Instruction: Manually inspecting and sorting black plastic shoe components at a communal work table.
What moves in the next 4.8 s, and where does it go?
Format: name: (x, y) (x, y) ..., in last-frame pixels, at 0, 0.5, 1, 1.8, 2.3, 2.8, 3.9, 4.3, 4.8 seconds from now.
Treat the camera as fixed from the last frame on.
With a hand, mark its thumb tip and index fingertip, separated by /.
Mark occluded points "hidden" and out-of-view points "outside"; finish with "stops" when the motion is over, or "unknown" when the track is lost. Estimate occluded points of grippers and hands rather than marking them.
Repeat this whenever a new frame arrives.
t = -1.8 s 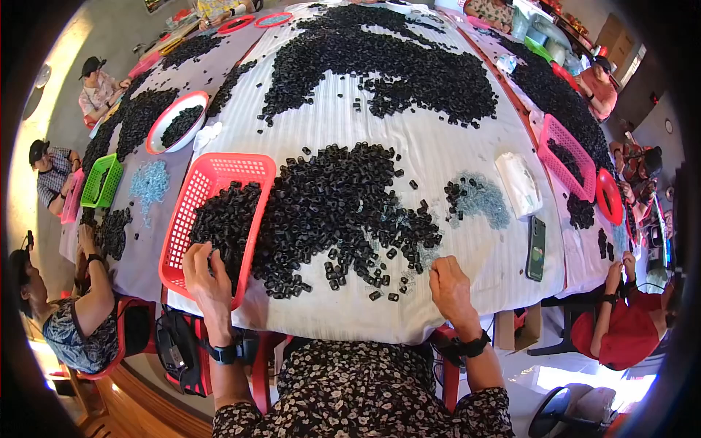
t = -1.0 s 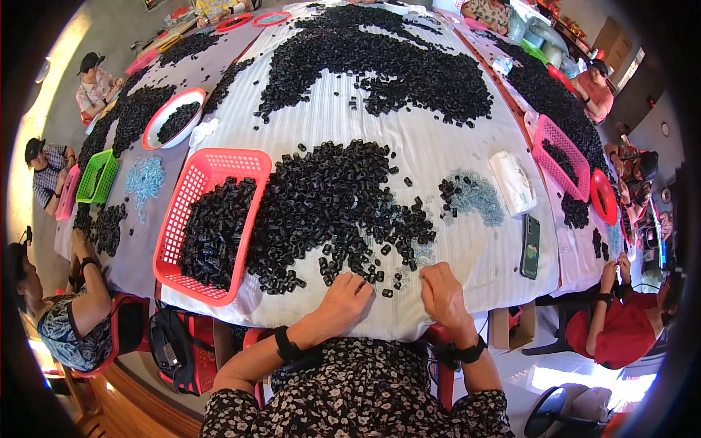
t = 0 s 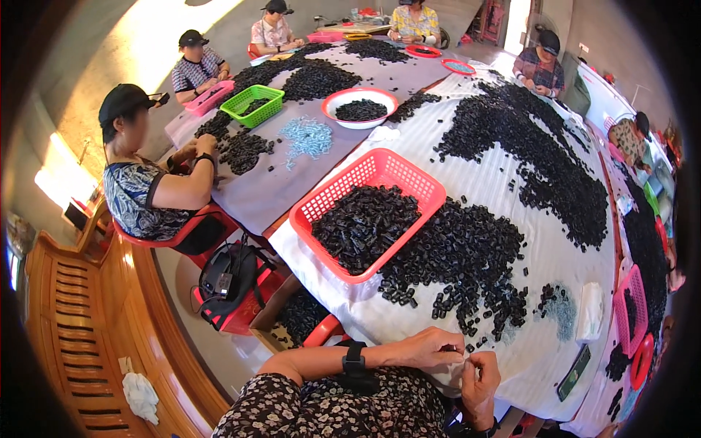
small black plastic buckle shell: (449, 348) (456, 347) (448, 347) (435, 349) (439, 343) (443, 338) (441, 337) (442, 371) (434, 350)
tiny translucent blue insert: hidden hidden hidden hidden hidden hidden (490, 370) (471, 362) (455, 358)
left hand: (460, 358)/(459, 354) (467, 356)/(466, 352) (453, 350)/(460, 345) (433, 355)/(440, 348) (437, 348)/(442, 343) (441, 342)/(447, 337) (441, 340)/(447, 337) (433, 381)/(449, 371) (430, 353)/(440, 348)
right hand: (468, 365)/(469, 361) (474, 360)/(473, 365) (476, 365)/(476, 366) (472, 364)/(470, 364) (472, 355)/(470, 357) (480, 344)/(479, 346) (491, 380)/(496, 373) (476, 367)/(476, 363) (460, 359)/(466, 356)

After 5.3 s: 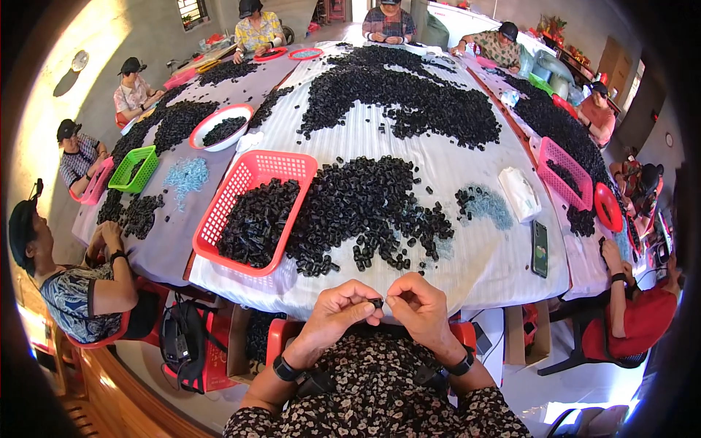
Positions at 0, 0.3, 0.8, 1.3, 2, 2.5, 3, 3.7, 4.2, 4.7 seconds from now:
small black plastic buckle shell: (376, 303) (369, 294) (373, 299) (380, 305) (379, 308) (383, 313) (365, 288) (367, 288) stops
left hand: (371, 305)/(378, 299) (368, 299)/(369, 290) (373, 304)/(374, 294) (377, 309)/(379, 301) (377, 308)/(379, 303) (379, 312)/(384, 310) (361, 290)/(364, 289) (364, 288)/(366, 285) stops
right hand: (391, 298)/(393, 295) (395, 295)/(396, 292) (394, 296)/(396, 292) (393, 301)/(394, 298) (387, 305)/(389, 301) (388, 312)/(393, 307) (417, 257)/(416, 254) (409, 249)/(407, 243) (390, 279)/(387, 272) (392, 280)/(384, 268)

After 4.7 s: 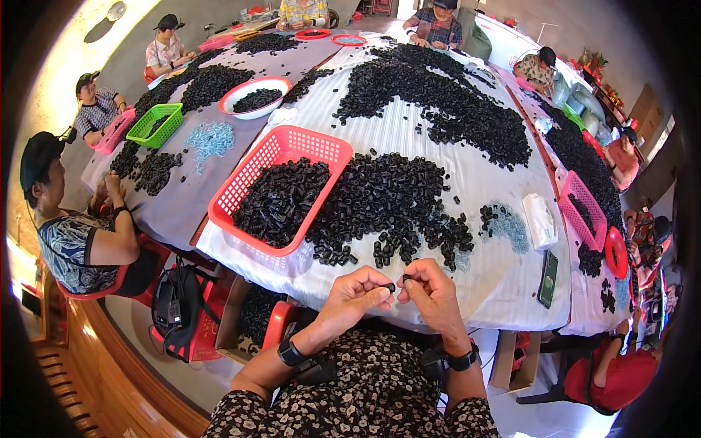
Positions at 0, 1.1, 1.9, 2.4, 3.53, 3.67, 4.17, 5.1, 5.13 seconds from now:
left hand: (386, 290)/(390, 285) (387, 295)/(391, 289) (382, 296)/(379, 294) (383, 296)/(377, 300) (280, 204)/(282, 195) (280, 208)/(281, 197) (359, 246)/(370, 237) (389, 238)/(392, 235) (391, 243)/(394, 239)
right hand: (411, 282)/(405, 269) (404, 294)/(404, 285) (382, 307)/(388, 283) (374, 305)/(385, 286) (418, 275)/(419, 274) (416, 278)/(416, 275) (424, 273)/(424, 267) (438, 264)/(439, 259) (434, 267)/(436, 262)

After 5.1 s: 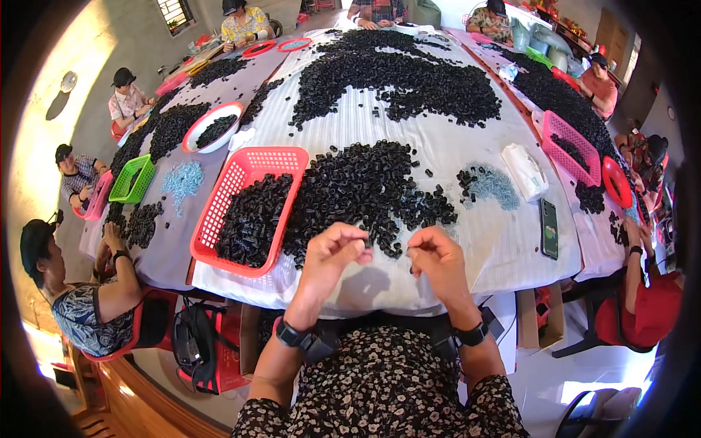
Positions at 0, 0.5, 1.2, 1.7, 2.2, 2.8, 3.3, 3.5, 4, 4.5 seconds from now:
small black plastic buckle shell: (367, 243) (376, 282) (366, 269) (380, 280) (379, 282) (379, 282) (336, 245) (314, 234) (306, 227) (308, 229)
tiny translucent blue insert: (409, 250) (388, 279) (390, 274) (387, 277) hidden hidden hidden hidden hidden hidden
left hand: (361, 238)/(364, 233) (372, 285)/(377, 275) (365, 272)/(369, 260) (381, 288)/(381, 278) (379, 286)/(382, 279) (378, 287)/(382, 282) (338, 251)/(340, 245) (312, 237)/(313, 231) (306, 234)/(305, 227) (307, 233)/(306, 227)
right hand: (412, 251)/(412, 245) (392, 280)/(395, 274) (395, 273)/(396, 269) (392, 278)/(393, 274) (393, 282)/(390, 280) (385, 282)/(388, 276) (381, 281)/(381, 283) (378, 285)/(378, 287) (377, 289)/(378, 292) (375, 291)/(377, 294)

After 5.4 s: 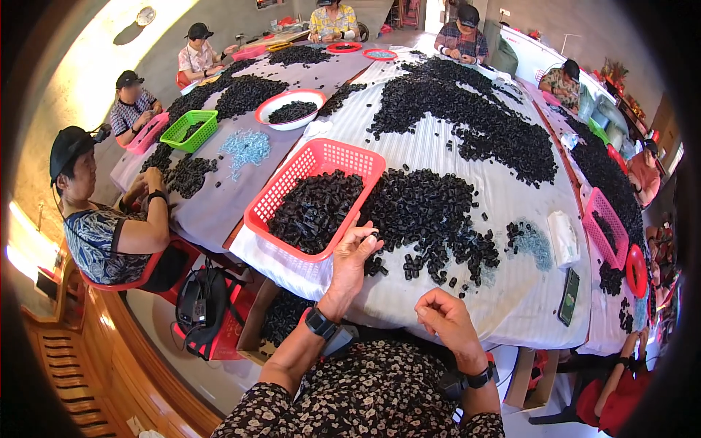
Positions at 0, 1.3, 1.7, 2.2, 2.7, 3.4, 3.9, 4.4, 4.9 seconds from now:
small black plastic buckle shell: (376, 234) (405, 267) (410, 271) (405, 269) (407, 270) (410, 274) (417, 284) (423, 291) (370, 238)
small black plastic buckle piece: hidden hidden hidden hidden hidden hidden (459, 276) (437, 291) (440, 286)
left hand: (372, 239)/(374, 232) (402, 270)/(406, 265) (405, 272)/(409, 268) (403, 271)/(405, 266) (404, 273)/(406, 268) (407, 275)/(409, 269) (415, 286)/(418, 281) (420, 294)/(423, 289) (370, 244)/(369, 236)
right hand: (420, 309)/(419, 311) (453, 278)/(453, 276) (445, 281)/(444, 276) (487, 278)/(486, 274) (468, 287)/(468, 284) (457, 286)/(459, 283) (466, 275)/(464, 267) (443, 291)/(441, 283) (443, 289)/(442, 283)

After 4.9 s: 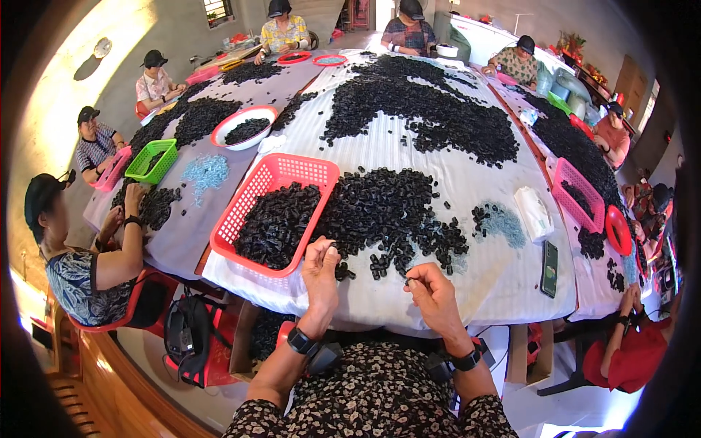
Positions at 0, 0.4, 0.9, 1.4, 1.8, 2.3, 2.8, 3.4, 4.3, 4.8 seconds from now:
small black plastic buckle shell: (333, 244) (338, 241) (333, 236) (357, 250) (395, 287) (399, 295) (398, 295) (394, 290) (347, 258) (321, 240)
small black plastic buckle piece: (409, 281) (399, 291) (400, 293) (408, 284) (409, 283) (406, 293) hidden hidden hidden hidden
left hand: (333, 250)/(332, 243) (336, 248)/(334, 240) (331, 241)/(333, 235) (352, 256)/(354, 250) (391, 291)/(395, 286) (397, 300)/(398, 296) (397, 297)/(395, 297) (395, 295)/(393, 295) (393, 296)/(388, 301) (320, 245)/(322, 234)
right hand: (411, 284)/(410, 278) (403, 292)/(403, 286) (402, 294)/(402, 288) (410, 287)/(409, 281) (413, 287)/(412, 279) (410, 295)/(408, 288) (408, 300)/(404, 289) (402, 302)/(399, 291) (390, 307)/(391, 288) (448, 273)/(449, 273)

